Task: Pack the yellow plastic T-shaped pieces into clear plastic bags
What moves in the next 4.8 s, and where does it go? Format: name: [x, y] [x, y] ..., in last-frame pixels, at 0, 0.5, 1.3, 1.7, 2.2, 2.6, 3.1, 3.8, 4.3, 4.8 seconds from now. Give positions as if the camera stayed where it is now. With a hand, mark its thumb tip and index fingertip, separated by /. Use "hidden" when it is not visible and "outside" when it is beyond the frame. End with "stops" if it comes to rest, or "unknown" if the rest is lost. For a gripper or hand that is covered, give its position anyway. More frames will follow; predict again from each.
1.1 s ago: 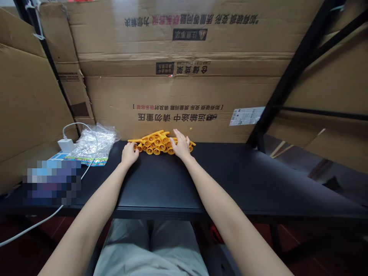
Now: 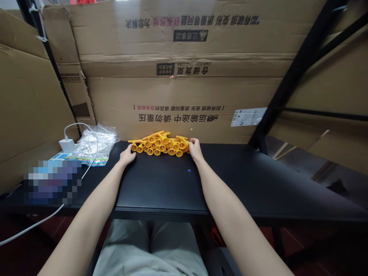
pile of yellow T-shaped pieces: [162, 144] [163, 145] [174, 146] [179, 146] [180, 145] [180, 145] [180, 145] [182, 146] [185, 146] [187, 146]
clear plastic bag with blue header: hidden hidden hidden hidden [103, 139] [102, 139] [137, 136] [133, 143] [130, 148] [128, 143]
yellow plastic T-shaped piece: hidden hidden hidden hidden hidden hidden hidden hidden [155, 147] [156, 137]
left hand: [135, 153]/[134, 144] [136, 152]/[134, 144] [151, 154]/[151, 146] [155, 154]/[156, 145] [115, 152]/[112, 148] [110, 150]/[111, 146] [136, 151]/[148, 142] unknown
right hand: [188, 141]/[187, 140] [189, 139]/[187, 142] [202, 141]/[201, 141] [205, 142]/[209, 139] [198, 139]/[202, 131] [197, 140]/[200, 132] [179, 139]/[176, 134] [157, 154]/[153, 145] [155, 153]/[155, 148] [160, 145]/[160, 142]

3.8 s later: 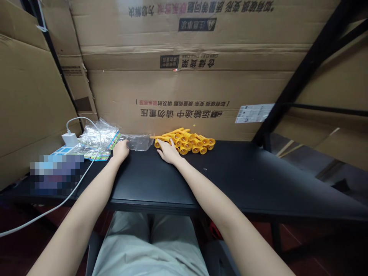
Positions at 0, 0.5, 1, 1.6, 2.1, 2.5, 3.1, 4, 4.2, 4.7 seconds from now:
clear plastic bag with blue header: [135, 138] [132, 143] [130, 138] [128, 143] [124, 142] [129, 146] [137, 147] [149, 150] [148, 151] [145, 150]
yellow plastic T-shaped piece: hidden [157, 143] [158, 132] [152, 148] [151, 152] [151, 151] [144, 152] [140, 149] [140, 151] [135, 155]
right hand: [158, 150]/[155, 140] [156, 148]/[157, 143] [162, 140]/[162, 137] [161, 150]/[158, 145] [160, 157]/[158, 153] [155, 154]/[153, 152] [151, 159]/[151, 154] [149, 155]/[150, 149] [149, 157]/[150, 151] [149, 154]/[149, 152]

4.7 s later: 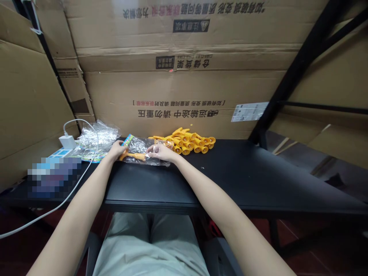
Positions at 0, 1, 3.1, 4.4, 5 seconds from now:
yellow plastic T-shaped piece: hidden hidden [163, 143] [139, 148] [137, 147]
right hand: [147, 155]/[147, 153] [161, 146]/[160, 147] [169, 136]/[167, 134] [145, 153]/[146, 152] [144, 154]/[143, 151]

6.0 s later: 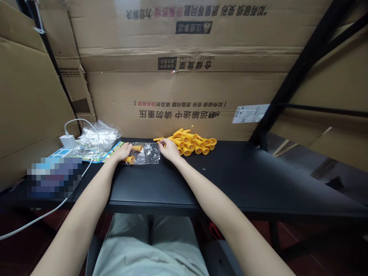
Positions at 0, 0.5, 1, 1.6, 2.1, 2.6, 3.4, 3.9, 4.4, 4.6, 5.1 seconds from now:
yellow plastic T-shaped piece: hidden hidden [173, 135] [158, 152] [158, 152] [155, 151] [147, 149] [143, 148] [140, 146] [141, 146] [137, 146]
left hand: [131, 145]/[130, 144] [128, 144]/[128, 144] [128, 144]/[128, 144] [131, 145]/[131, 145] [132, 145]/[132, 145] [136, 146]/[137, 150] [131, 143]/[132, 141] [133, 146]/[135, 142] [129, 149]/[132, 148] [134, 149]/[135, 152] [130, 148]/[131, 151]
right hand: [159, 145]/[157, 145] [165, 150]/[164, 146] [170, 135]/[174, 130] [160, 150]/[154, 146] [161, 153]/[159, 154] [160, 153]/[158, 153] [158, 151]/[156, 151] [153, 155]/[150, 156] unknown

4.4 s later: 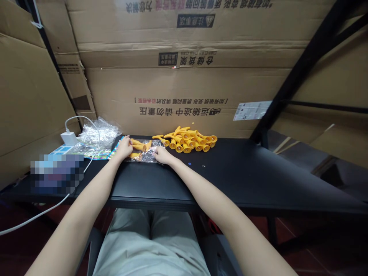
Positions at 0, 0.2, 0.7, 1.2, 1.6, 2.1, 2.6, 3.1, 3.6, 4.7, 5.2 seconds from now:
yellow plastic T-shaped piece: [162, 139] [162, 139] [162, 139] [160, 137] [165, 133] [162, 150] [158, 148] [153, 150] [151, 153] [148, 156] [142, 151]
left hand: [129, 146]/[133, 145] [135, 147]/[136, 149] [130, 145]/[131, 148] [131, 145]/[131, 147] [131, 146]/[131, 147] [130, 145]/[131, 147] [126, 142]/[127, 144] [133, 142]/[134, 144] [138, 141]/[137, 145] [134, 144]/[134, 141] [126, 142]/[129, 140]

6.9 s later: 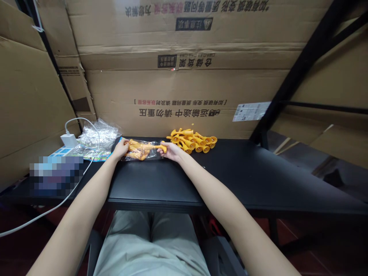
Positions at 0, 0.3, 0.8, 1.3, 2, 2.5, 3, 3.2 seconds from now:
yellow plastic T-shaped piece: [156, 147] [153, 151] [152, 153] [150, 152] hidden hidden hidden hidden
right hand: [160, 144]/[159, 146] [157, 148]/[155, 149] [155, 150]/[154, 153] [154, 149]/[154, 152] [153, 157]/[160, 161] [153, 157]/[158, 161] [158, 138]/[157, 154] [154, 141]/[156, 156]

